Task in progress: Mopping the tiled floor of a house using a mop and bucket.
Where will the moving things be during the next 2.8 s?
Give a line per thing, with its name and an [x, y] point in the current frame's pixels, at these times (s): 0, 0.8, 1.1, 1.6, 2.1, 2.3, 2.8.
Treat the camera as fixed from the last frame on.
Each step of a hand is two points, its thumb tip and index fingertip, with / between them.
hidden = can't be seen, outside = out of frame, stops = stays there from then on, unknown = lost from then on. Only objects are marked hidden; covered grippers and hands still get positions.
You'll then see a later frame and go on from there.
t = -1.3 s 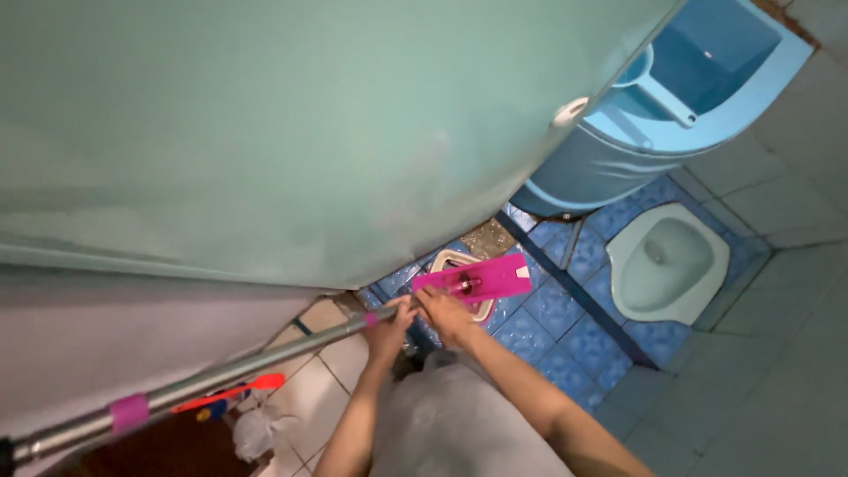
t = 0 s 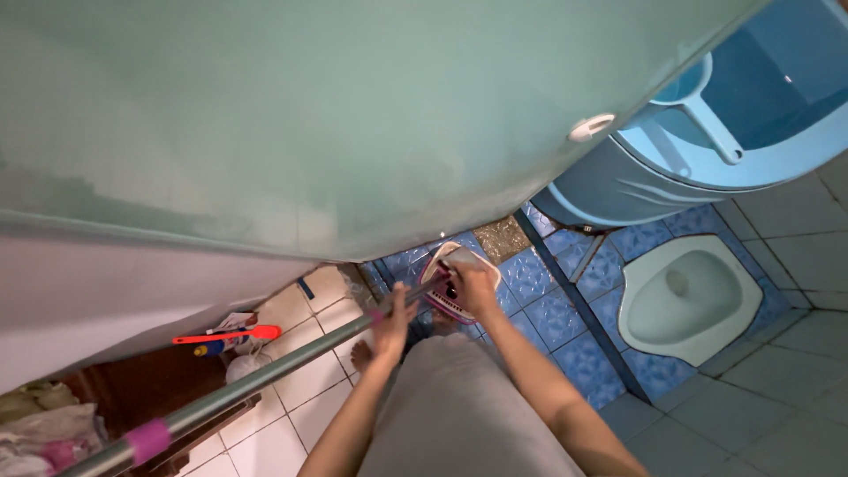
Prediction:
flat mop with pink head and metal pole: [364, 322] [351, 325] [411, 234] [517, 234] [558, 257] [596, 245] [540, 252]
left hand: [399, 288]/[408, 291] [430, 293]/[433, 286] [441, 268]/[440, 253] [452, 272]/[453, 264] [460, 291]/[467, 293] [450, 297]/[453, 300] [463, 285]/[466, 282]
right hand: [453, 275]/[450, 262] [376, 336]/[358, 296] [420, 256]/[416, 241] [492, 246]/[499, 239] [522, 261]/[525, 257] [555, 250]/[556, 251] [519, 258]/[522, 255]

